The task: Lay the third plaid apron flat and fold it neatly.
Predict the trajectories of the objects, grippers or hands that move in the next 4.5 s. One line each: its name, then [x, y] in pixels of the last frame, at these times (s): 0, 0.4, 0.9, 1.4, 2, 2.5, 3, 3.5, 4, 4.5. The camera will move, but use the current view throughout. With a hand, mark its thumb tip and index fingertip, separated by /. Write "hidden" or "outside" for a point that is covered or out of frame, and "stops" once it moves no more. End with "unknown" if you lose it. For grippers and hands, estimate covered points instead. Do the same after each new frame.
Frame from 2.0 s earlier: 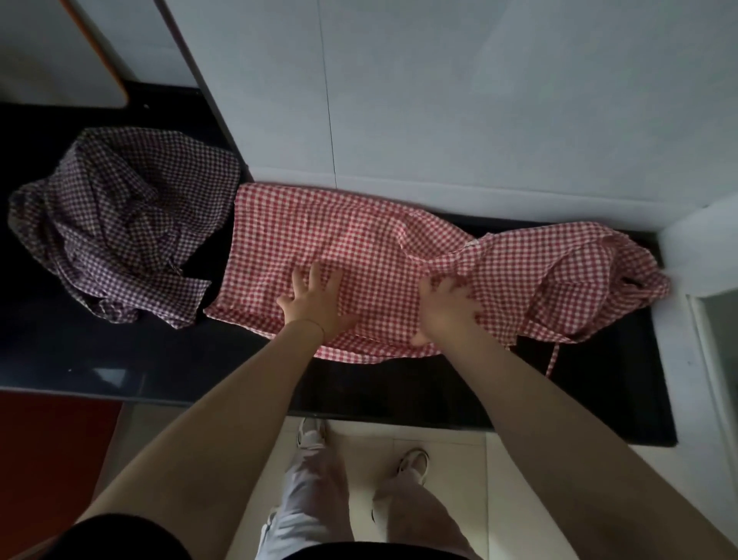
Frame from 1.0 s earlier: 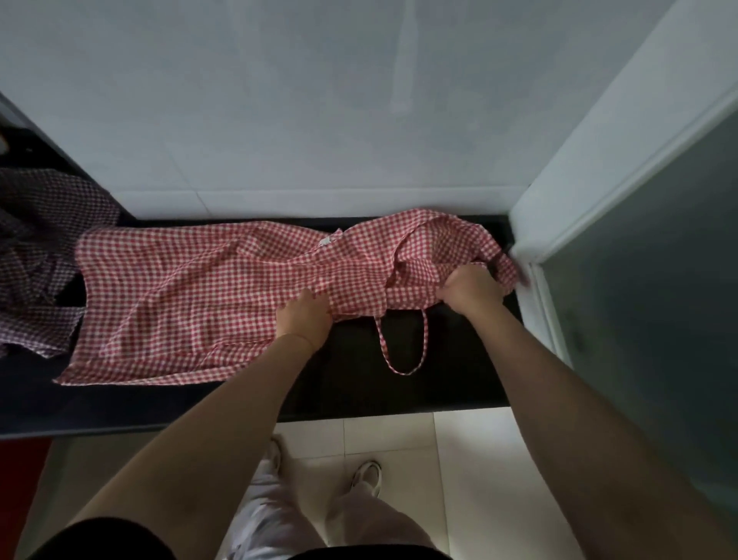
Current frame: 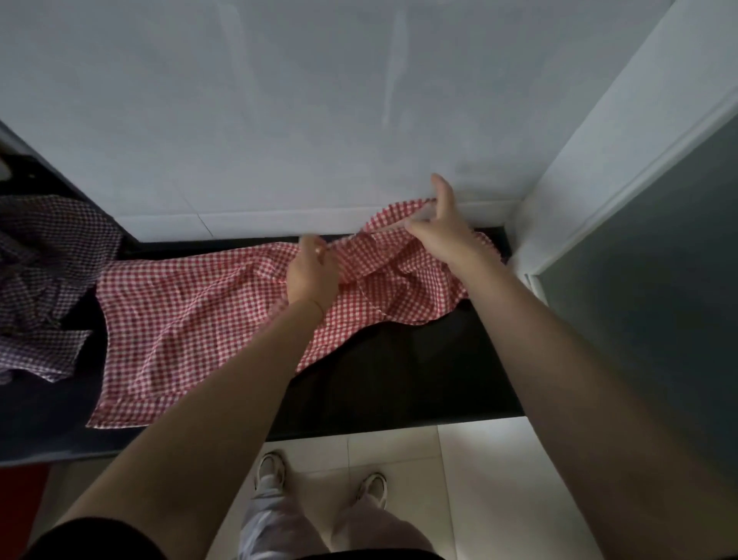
red and white plaid apron: [286, 306] [301, 302] [291, 288] [279, 284] [299, 323] [305, 323] [306, 318] [303, 327] [296, 321] [304, 327]
left hand: [330, 254]/[322, 244] [347, 331]/[342, 324] [323, 324]/[319, 309] [321, 307]/[318, 303] [303, 340]/[301, 337] [327, 404]/[312, 324] [331, 399]/[315, 320] [273, 278]/[265, 278] [301, 303]/[316, 289] [284, 353]/[300, 375]
right hand: [410, 223]/[425, 187] [398, 319]/[403, 312] [399, 302]/[394, 304] [335, 325]/[339, 293] [400, 402]/[408, 391] [396, 405]/[396, 328] [361, 401]/[361, 320] [349, 290]/[355, 290] [301, 227]/[341, 261] [362, 347]/[382, 344]

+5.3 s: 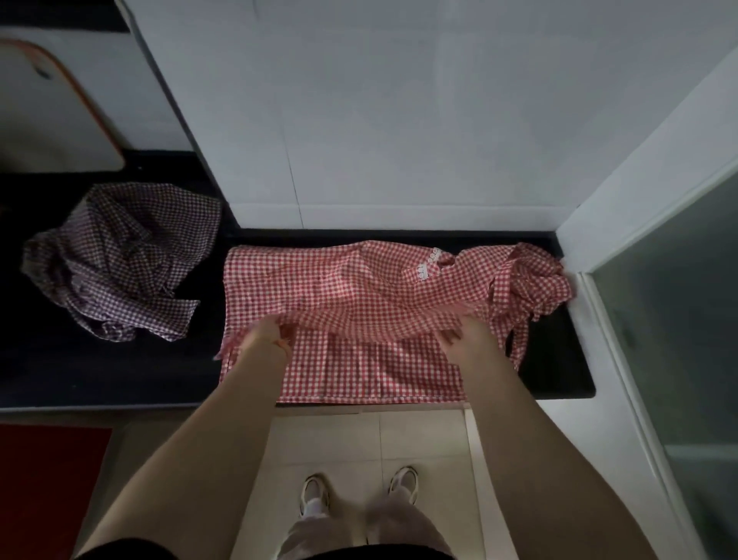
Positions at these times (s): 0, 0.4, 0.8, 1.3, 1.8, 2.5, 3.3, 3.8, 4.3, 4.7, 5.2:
red and white plaid apron: [381, 314] [368, 311] [374, 322] [374, 321] [338, 317] [356, 315] [338, 308] [328, 309] [325, 307] [331, 303] [335, 304]
left hand: [266, 314]/[278, 315] [242, 337]/[258, 337] [269, 384]/[279, 397] [330, 389]/[305, 341] [291, 336]/[274, 330] [436, 325]/[416, 284] [392, 299]/[374, 278] [371, 284]/[362, 264] [373, 286]/[367, 267] [394, 287]/[372, 263] [394, 301]/[375, 268]
right hand: [452, 312]/[444, 313] [496, 349]/[483, 346] unknown

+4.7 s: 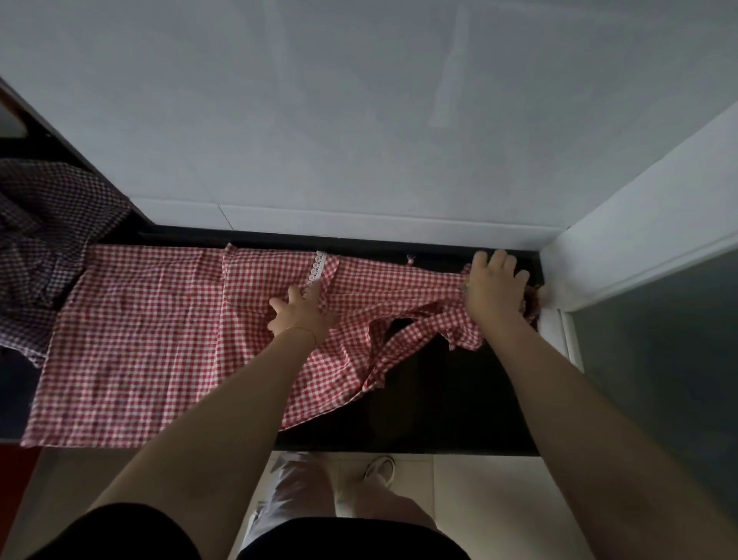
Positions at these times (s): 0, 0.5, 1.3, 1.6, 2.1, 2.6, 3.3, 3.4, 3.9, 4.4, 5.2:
red and white plaid apron: [256, 329] [258, 333] [276, 350] [276, 351] [281, 351] [274, 348] [285, 357] [283, 358] [269, 363] [271, 359] [279, 336]
left hand: [337, 312]/[316, 279] [335, 329]/[318, 287] [397, 403]/[361, 380] [376, 391]/[364, 393] [345, 365]/[339, 347] [340, 365]/[321, 326] [367, 375]/[354, 374] [376, 360]/[372, 332] [385, 372]/[356, 328] [393, 360]/[379, 303] [396, 353]/[390, 281]
right hand: [476, 281]/[486, 264] [389, 339]/[399, 355] [447, 350]/[450, 334] [454, 368]/[476, 333] [369, 398]/[384, 402] [377, 420]/[389, 419] [391, 413]/[395, 388] [407, 366]/[414, 373] [444, 318]/[446, 330] [476, 326]/[479, 321] [501, 277]/[499, 281]

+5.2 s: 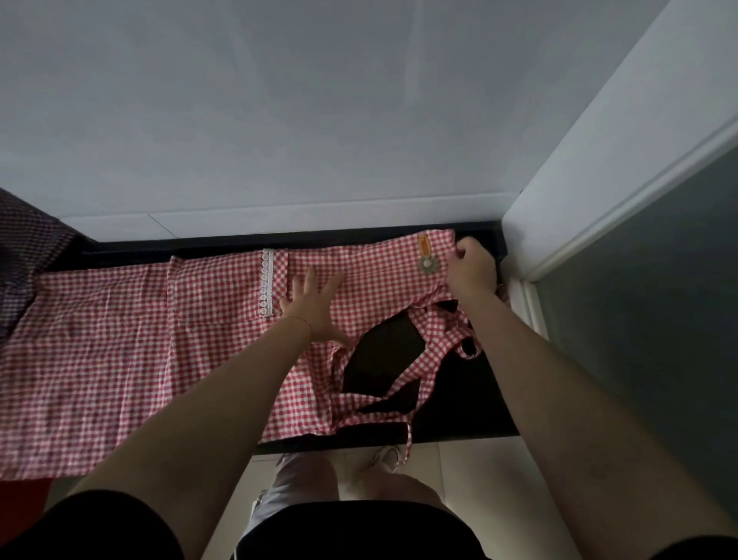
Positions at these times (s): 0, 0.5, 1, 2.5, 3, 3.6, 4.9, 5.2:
red and white plaid apron: [225, 341] [230, 350] [227, 351] [256, 344] [264, 350] [249, 364] [260, 343] [266, 334]
left hand: [353, 344]/[342, 270] [361, 347]/[347, 346] [371, 337]/[349, 287] [333, 343]/[299, 304] [284, 369]/[278, 337] [187, 455]/[199, 402] [100, 354]/[98, 356] [97, 343]/[90, 335]
right hand: [456, 252]/[455, 257] [406, 296]/[406, 295] [439, 310]/[459, 299] [354, 338]/[361, 296] [353, 345]/[350, 335] [255, 444]/[239, 401] [283, 300]/[294, 306] [289, 292]/[297, 296]

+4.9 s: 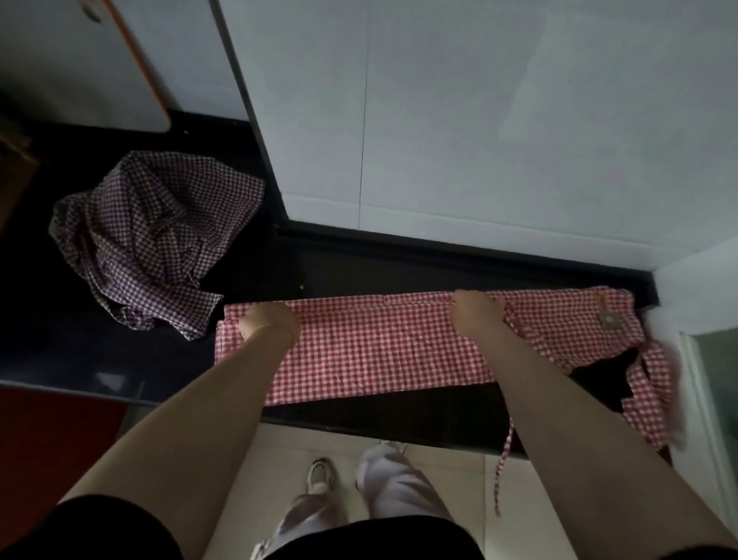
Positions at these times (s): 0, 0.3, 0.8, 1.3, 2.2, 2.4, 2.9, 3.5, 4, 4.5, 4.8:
red and white plaid apron: [427, 341] [429, 333] [443, 354] [440, 353] [419, 349] [407, 347] [415, 342] [423, 342] [417, 338] [407, 339] [404, 339]
left hand: [284, 321]/[274, 323] [280, 311]/[266, 303] [325, 317]/[311, 315] [309, 310]/[307, 300] [395, 360]/[374, 309] [453, 360]/[443, 320] [460, 376]/[447, 306] [466, 336]/[467, 299] [471, 329]/[474, 327] [472, 345]/[468, 316] [465, 350]/[465, 315]
right hand: [450, 305]/[454, 313] [450, 299]/[452, 303] [418, 321]/[430, 318] [427, 311]/[431, 303] [491, 345]/[502, 331] [485, 329]/[500, 324] [574, 354]/[570, 339] [530, 345]/[524, 337] [512, 345]/[515, 347] [488, 333]/[502, 343] [488, 327]/[492, 337]

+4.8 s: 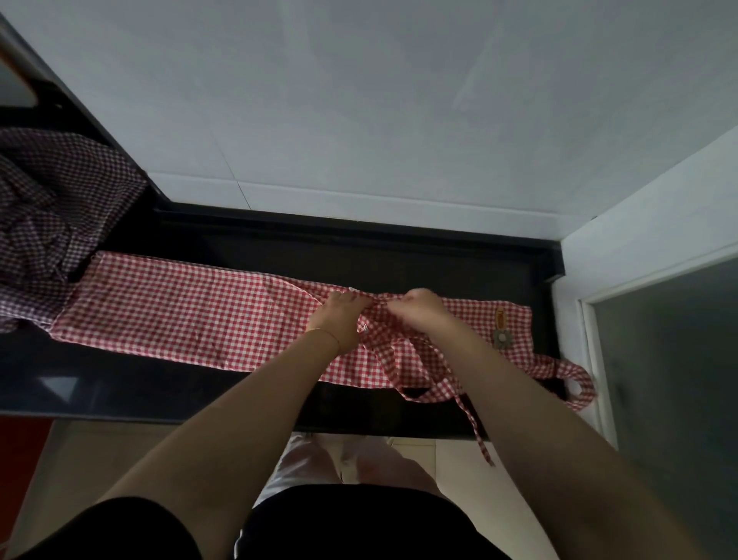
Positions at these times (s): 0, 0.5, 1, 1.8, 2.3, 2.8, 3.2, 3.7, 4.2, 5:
red and white plaid apron: [300, 326] [300, 325] [302, 325] [304, 325] [303, 324] [305, 327] [309, 327] [291, 323] [274, 302] [273, 296]
left hand: [367, 334]/[370, 296] [361, 333]/[371, 296] [364, 337]/[370, 296] [369, 331]/[371, 298] [370, 302]/[373, 290] [370, 289]/[370, 296] [396, 297]/[389, 290] [418, 326]/[388, 290] [380, 333]/[354, 276] [379, 317]/[350, 266]
right hand: [388, 308]/[393, 318] [506, 229]/[550, 207] [390, 360]/[398, 349] [401, 296]/[396, 276] [422, 268]/[417, 255] [493, 244]/[490, 242] [416, 328]/[425, 312] [439, 311]/[451, 315] [487, 304]/[487, 296] [467, 294]/[467, 279]

